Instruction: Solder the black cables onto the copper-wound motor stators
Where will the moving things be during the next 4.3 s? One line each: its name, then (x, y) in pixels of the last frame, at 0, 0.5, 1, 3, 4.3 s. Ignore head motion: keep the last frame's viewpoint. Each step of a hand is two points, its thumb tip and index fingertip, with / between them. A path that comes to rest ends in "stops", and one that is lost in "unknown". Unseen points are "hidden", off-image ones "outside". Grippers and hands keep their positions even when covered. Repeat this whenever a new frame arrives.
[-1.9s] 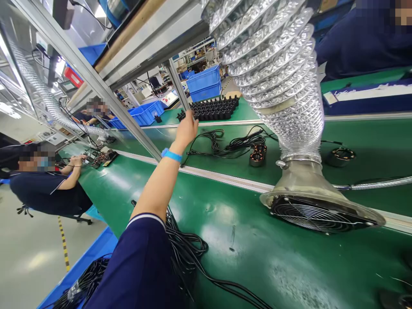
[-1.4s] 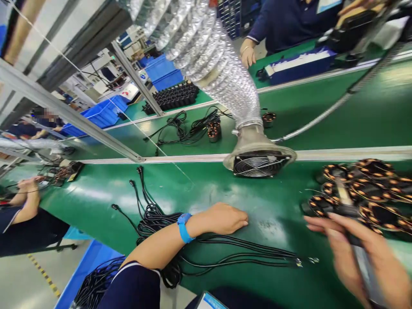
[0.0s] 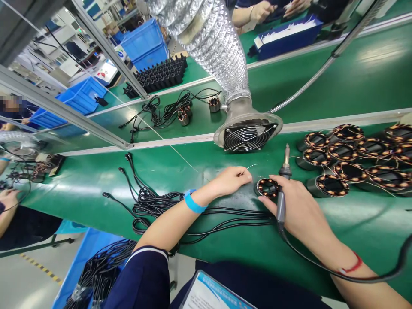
soldering iron: (283, 189) (285, 189) (282, 191) (313, 199) (349, 207)
copper-wound motor stator: (267, 188) (266, 187) (267, 188) (276, 185) (276, 185)
black power cable: (160, 202) (160, 202) (160, 202) (167, 205) (177, 177)
thin solder wire: (182, 157) (184, 160) (193, 156) (145, 162) (196, 173)
left hand: (252, 178)/(250, 183) (250, 184)/(251, 183) (259, 174)/(257, 177) (150, 202)/(155, 201) (258, 205)/(254, 203)
right hand: (262, 193)/(267, 178) (265, 193)/(265, 176) (266, 193)/(264, 178) (277, 192)/(294, 168) (307, 195)/(319, 174)

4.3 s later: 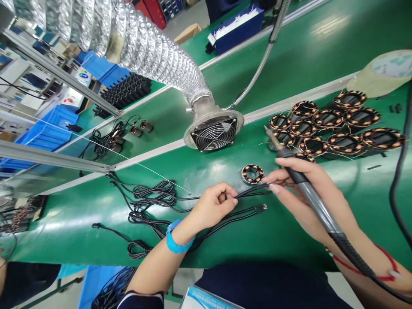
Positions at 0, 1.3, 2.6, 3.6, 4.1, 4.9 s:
soldering iron: (304, 187) (283, 189) (285, 197) (263, 176) (256, 176) (257, 182)
copper-wound motor stator: (252, 174) (251, 175) (248, 175) stops
black power cable: (156, 192) (155, 193) (166, 189) (158, 192) (156, 196) (161, 194)
thin solder wire: (174, 184) (174, 176) (185, 181) (183, 178) (180, 165) (182, 179)
left hand: (237, 201)/(235, 199) (234, 180)/(232, 182) (233, 176)/(232, 179) (230, 175)/(230, 177) (235, 179)/(235, 184) (233, 180)/(232, 184)
right hand: (271, 183)/(275, 162) (259, 179)/(255, 160) (269, 193)/(264, 185) (246, 177)/(241, 158) (239, 179)/(237, 158) (243, 179)/(234, 166)

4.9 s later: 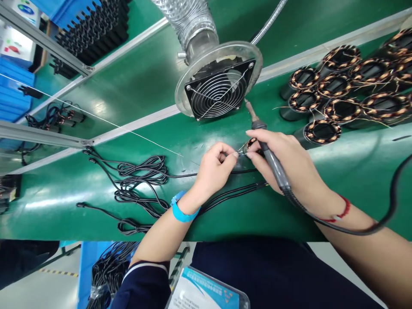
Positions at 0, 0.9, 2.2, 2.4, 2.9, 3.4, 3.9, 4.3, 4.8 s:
soldering iron: (269, 154) (319, 192) (307, 172) (303, 161) (281, 153) (276, 151) (279, 154) (273, 143) (320, 183)
thin solder wire: (174, 153) (180, 152) (183, 155) (180, 153) (181, 153) (178, 149) (179, 143) (176, 146) (178, 153)
left hand: (236, 153)/(234, 158) (237, 155)/(236, 159) (237, 154)/(236, 159) (236, 154)/(236, 158) (237, 153)/(236, 158) (239, 153)/(242, 158) (236, 155)/(242, 162) (231, 154)/(234, 156) (238, 159)/(239, 161)
right hand: (250, 151)/(242, 134) (286, 180)/(281, 178) (278, 168)/(281, 145) (271, 153)/(265, 127) (256, 157)/(260, 132) (252, 155)/(256, 133) (256, 158)/(254, 133) (254, 144)/(250, 123) (290, 176)/(294, 159)

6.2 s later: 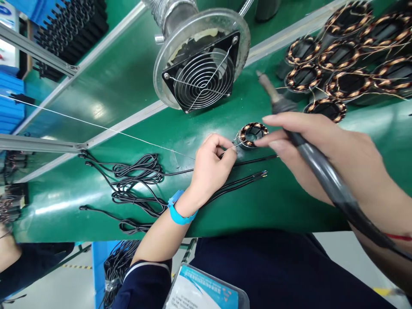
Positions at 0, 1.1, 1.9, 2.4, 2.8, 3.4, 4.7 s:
soldering iron: (304, 150) (266, 139) (278, 135) (370, 116) (288, 145) (260, 147) (272, 137)
copper-wound motor stator: (252, 136) (250, 146) (230, 139) (141, 116) stops
copper-wound motor stator: (324, 110) (324, 110) (324, 110) (325, 109) (252, 142) (244, 150) (254, 142)
thin solder wire: (171, 150) (158, 157) (146, 141) (88, 125) (135, 141) (136, 155) (151, 150)
left hand: (231, 150)/(232, 152) (233, 146)/(224, 150) (204, 132)/(209, 138) (131, 121)/(142, 134) (208, 144)/(210, 149) (231, 161)/(230, 169) (248, 157)/(249, 164)
right hand: (265, 144)/(254, 120) (245, 149)/(239, 124) (253, 137)/(249, 110) (326, 119)/(324, 99) (276, 146)/(257, 142) (247, 157)/(234, 142) (250, 147)/(249, 126)

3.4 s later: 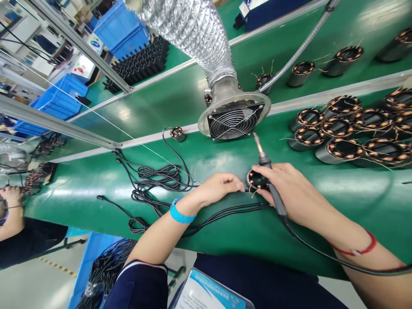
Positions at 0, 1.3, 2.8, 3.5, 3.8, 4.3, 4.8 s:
soldering iron: (271, 180) (282, 174) (317, 182) (327, 179) (324, 183) (320, 189) (318, 183)
copper-wound motor stator: (257, 179) (266, 175) (278, 167) (276, 168) stops
black power cable: (148, 199) (153, 199) stops
thin solder wire: (171, 163) (184, 162) (202, 159) (194, 159) (197, 160) (199, 161) (200, 161)
left hand: (245, 186)/(243, 192) (261, 185)/(261, 192) (279, 177)/(268, 173) (251, 172)/(251, 174) (249, 170)/(248, 172) (251, 168)/(248, 172) (252, 168)/(249, 171)
right hand: (259, 185)/(250, 171) (263, 178)/(264, 162) (281, 181)/(290, 161) (296, 172)/(299, 151) unknown

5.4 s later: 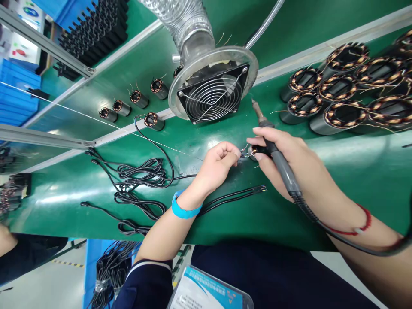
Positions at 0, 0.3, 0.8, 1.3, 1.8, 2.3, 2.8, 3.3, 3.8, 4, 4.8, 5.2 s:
soldering iron: (278, 156) (276, 151) (277, 154) (277, 152) (306, 171) (318, 188) (313, 189) (313, 190) (301, 168) (282, 158) (275, 155) (282, 157)
black power cable: (139, 203) (137, 205) (134, 210) (136, 208) (138, 206) (141, 203) (143, 202) (143, 203) (142, 204) (141, 204) (140, 207) (138, 208)
thin solder wire: (177, 150) (177, 150) (172, 144) (172, 144) (175, 145) (179, 144) (181, 144) (180, 144) (179, 143) (179, 143) (181, 151) (180, 141)
left hand: (239, 153)/(238, 156) (240, 153)/(239, 157) (238, 151)/(238, 156) (236, 157)/(238, 162) (239, 155)/(239, 160) (236, 153)/(239, 159) (236, 153)/(239, 158) (235, 153)/(239, 158) (234, 151)/(238, 157) (235, 152)/(239, 157) (241, 153)/(243, 157) (248, 159)/(251, 162)
right hand: (258, 155)/(250, 131) (253, 156)/(251, 133) (251, 157)/(255, 132) (251, 157)/(250, 131) (274, 158)/(274, 134) (286, 177)/(290, 172) (283, 179)/(284, 174) (287, 178)/(288, 173) (270, 158)/(262, 137) (254, 160)/(257, 131) (252, 159)/(252, 137) (254, 159)/(262, 130)

